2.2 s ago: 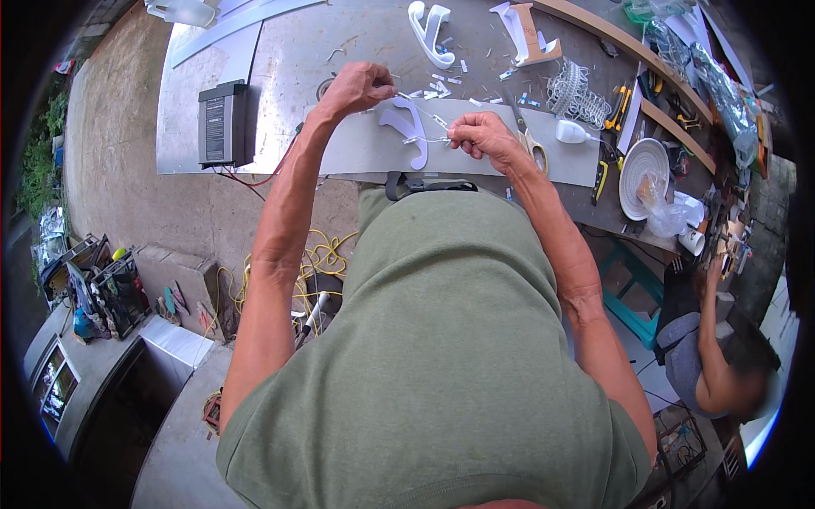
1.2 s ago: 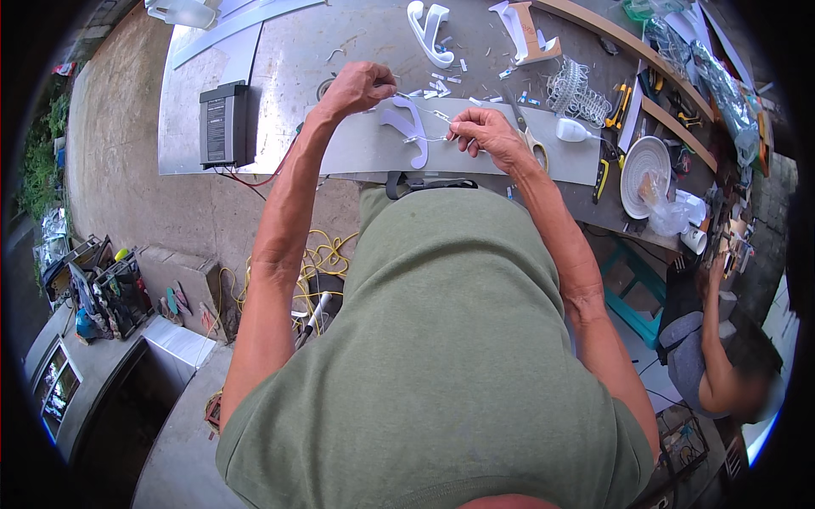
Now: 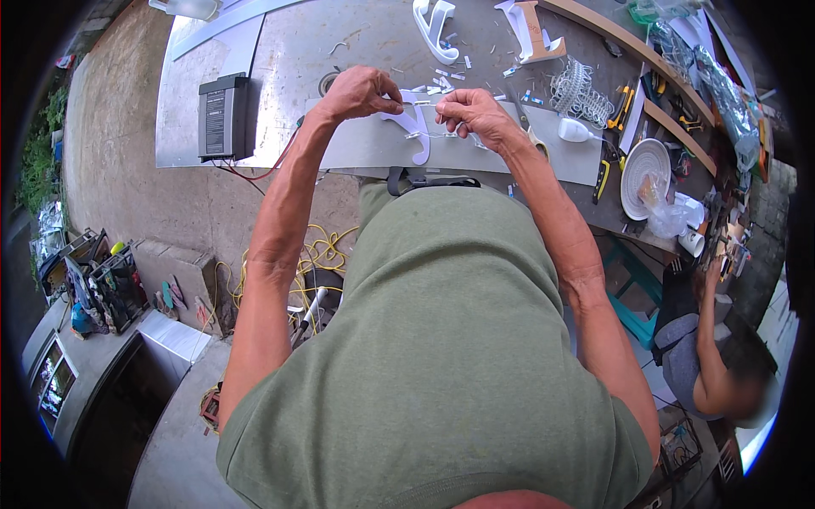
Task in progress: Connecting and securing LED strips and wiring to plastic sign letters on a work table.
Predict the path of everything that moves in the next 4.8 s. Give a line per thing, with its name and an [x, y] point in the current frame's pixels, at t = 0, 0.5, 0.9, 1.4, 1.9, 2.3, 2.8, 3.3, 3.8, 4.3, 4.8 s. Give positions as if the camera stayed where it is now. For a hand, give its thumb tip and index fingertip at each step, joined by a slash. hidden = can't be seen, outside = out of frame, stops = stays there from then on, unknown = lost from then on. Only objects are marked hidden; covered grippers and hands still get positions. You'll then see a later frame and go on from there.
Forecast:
left hand: [396, 109]/[396, 100] [396, 93]/[397, 86] [395, 92]/[395, 85] [400, 91]/[397, 85] [396, 94]/[399, 87] [396, 92]/[396, 86] [385, 102]/[385, 95] stops
right hand: [438, 107]/[439, 112] [431, 116]/[432, 119] [430, 118]/[431, 119] [435, 117]/[435, 118] [429, 121]/[430, 121] [426, 126]/[426, 121] [424, 129]/[421, 121] [423, 130]/[420, 121] [433, 126]/[431, 118] [433, 127]/[430, 121] [448, 122]/[445, 116]

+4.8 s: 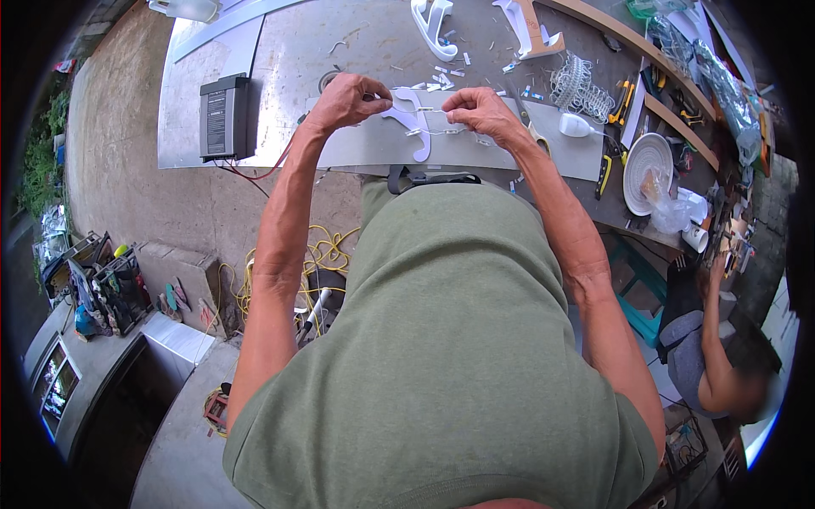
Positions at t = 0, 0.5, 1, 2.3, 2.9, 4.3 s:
long white LED module string: [415, 109] [408, 116] [409, 114] [409, 113] [383, 88] [344, 110]
left hand: [387, 105]/[385, 98] [378, 104]/[377, 99] [379, 104]/[378, 99] [383, 105]/[381, 100] [372, 89]/[367, 85] [414, 70]/[406, 68]
right hand: [449, 119]/[446, 113] [436, 128]/[430, 122] [434, 125]/[430, 120] [455, 121]/[449, 114] [488, 137]/[486, 127] [477, 129]/[476, 124]

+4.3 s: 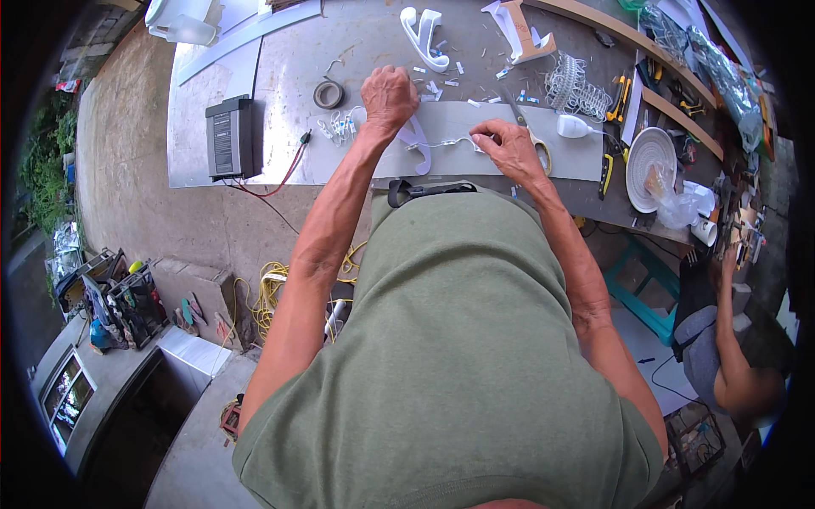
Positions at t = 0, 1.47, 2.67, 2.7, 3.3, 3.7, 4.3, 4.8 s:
long white LED module string: [346, 125] [370, 124] [416, 103] [417, 102] [432, 106] [435, 105] [435, 110] [439, 119]
left hand: [412, 82]/[404, 81] [443, 114]/[439, 108] [405, 83]/[412, 93] [404, 83]/[411, 92] [427, 110]/[429, 108] [427, 108]/[431, 106] [433, 118]/[431, 115] [440, 124]/[437, 121]
right hand: [476, 137]/[474, 132] [450, 105]/[447, 105] [437, 99]/[432, 100] [437, 98]/[432, 99] [445, 109]/[441, 105] [446, 108]/[442, 105] [449, 119]/[444, 108] [451, 123]/[452, 120]

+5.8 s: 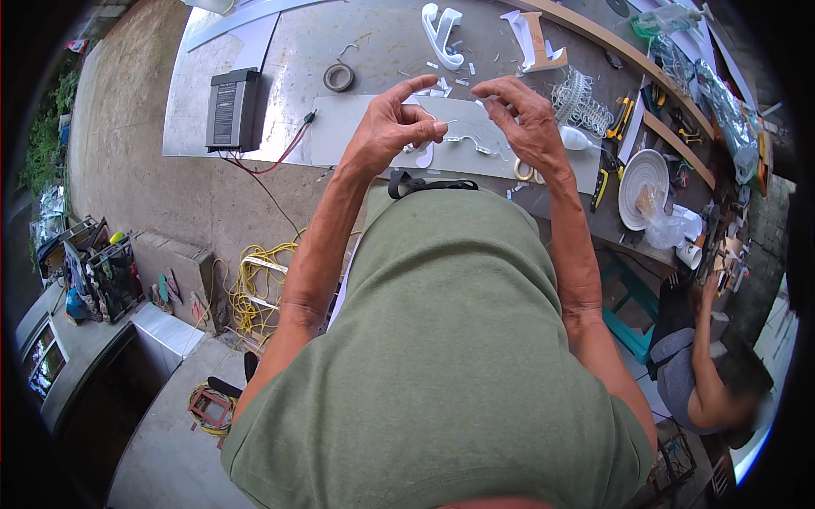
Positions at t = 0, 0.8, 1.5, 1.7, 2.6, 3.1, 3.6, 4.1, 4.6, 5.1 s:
long white LED module string: [443, 123] [453, 130] [442, 123] [442, 120] [446, 138] [452, 135] [453, 137] [454, 140] stops
left hand: [443, 131]/[435, 89] [456, 137]/[453, 111] [452, 132]/[451, 134] [451, 133]/[450, 135] [455, 160]/[455, 109] [449, 144]/[447, 137] [451, 145]/[447, 141] [450, 145]/[445, 145] [450, 148]/[446, 146] [450, 151]/[446, 152]
right hand: [491, 100]/[483, 91] [468, 133]/[467, 126] [462, 135]/[467, 129] [491, 114]/[497, 110] [449, 143]/[431, 137] [462, 137]/[462, 131] [463, 142]/[460, 134] [462, 146]/[457, 137] [464, 147]/[461, 141] [465, 151]/[463, 145]

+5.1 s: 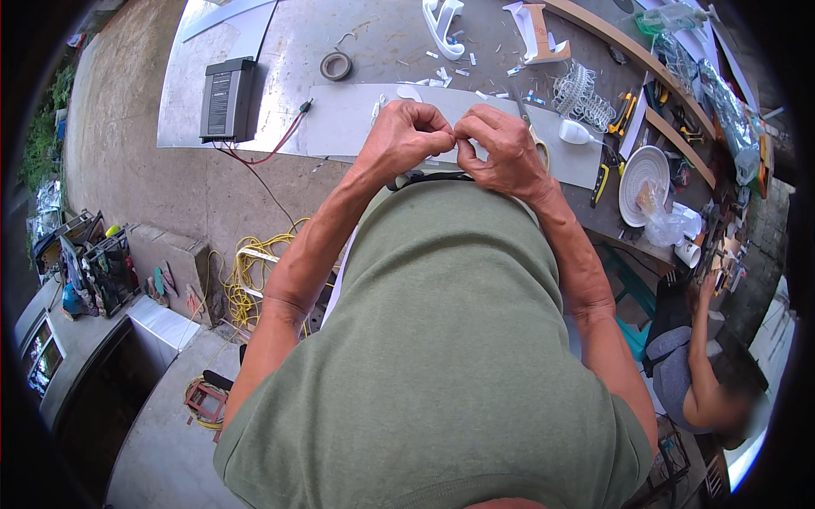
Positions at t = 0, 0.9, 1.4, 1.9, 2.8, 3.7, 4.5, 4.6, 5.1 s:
long white LED module string: [452, 135] [425, 139] [407, 135] [402, 135] [403, 137] [441, 124] stops
short white LED module string: [454, 132] [454, 132] [454, 132] [449, 133] [434, 145] [464, 125] stops
left hand: [449, 142]/[445, 143] [441, 119]/[439, 120] [436, 109]/[435, 104] [413, 110]/[412, 110] [408, 123]/[409, 127] [449, 144]/[449, 139] [446, 124]/[443, 122] [445, 125]/[444, 124] [449, 129]/[450, 124]
right hand: [464, 142]/[463, 136] [459, 128]/[459, 110] [446, 108]/[452, 99] [458, 128]/[455, 123] [437, 150]/[437, 142] [468, 134]/[469, 125] [460, 130]/[461, 121] stops

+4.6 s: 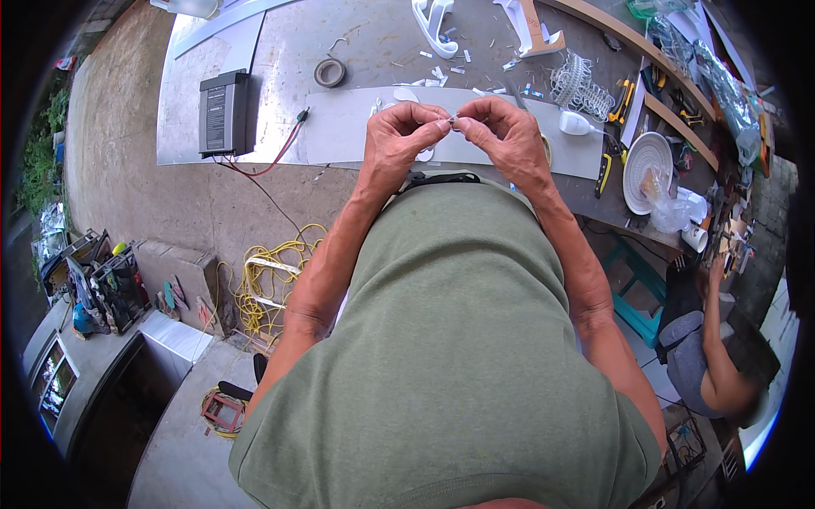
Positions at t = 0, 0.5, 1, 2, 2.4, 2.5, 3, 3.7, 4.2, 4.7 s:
long white LED module string: [439, 123] [438, 127] [439, 125] [438, 131] [441, 136] [441, 134] [435, 130] [380, 118] stops
short white LED module string: [457, 122] [457, 124] [460, 125] [460, 128] [456, 133] [452, 140] [462, 130] [498, 160] [499, 160] [505, 172]
left hand: [444, 126]/[442, 124] [448, 130]/[449, 124] [447, 129]/[446, 124] [451, 134]/[449, 128] [443, 123]/[446, 117] [441, 121]/[442, 112] [456, 132]/[454, 125] [464, 131]/[464, 133] [468, 134]/[465, 132] [471, 141]/[469, 131]
right hand: [461, 126]/[459, 117] [460, 129]/[457, 117] [464, 125]/[466, 118] [463, 130]/[461, 123] [466, 134]/[464, 127] [464, 138]/[462, 130] [469, 137]/[466, 128] [476, 134]/[472, 126] [477, 133]/[475, 129] [477, 133]/[476, 134]

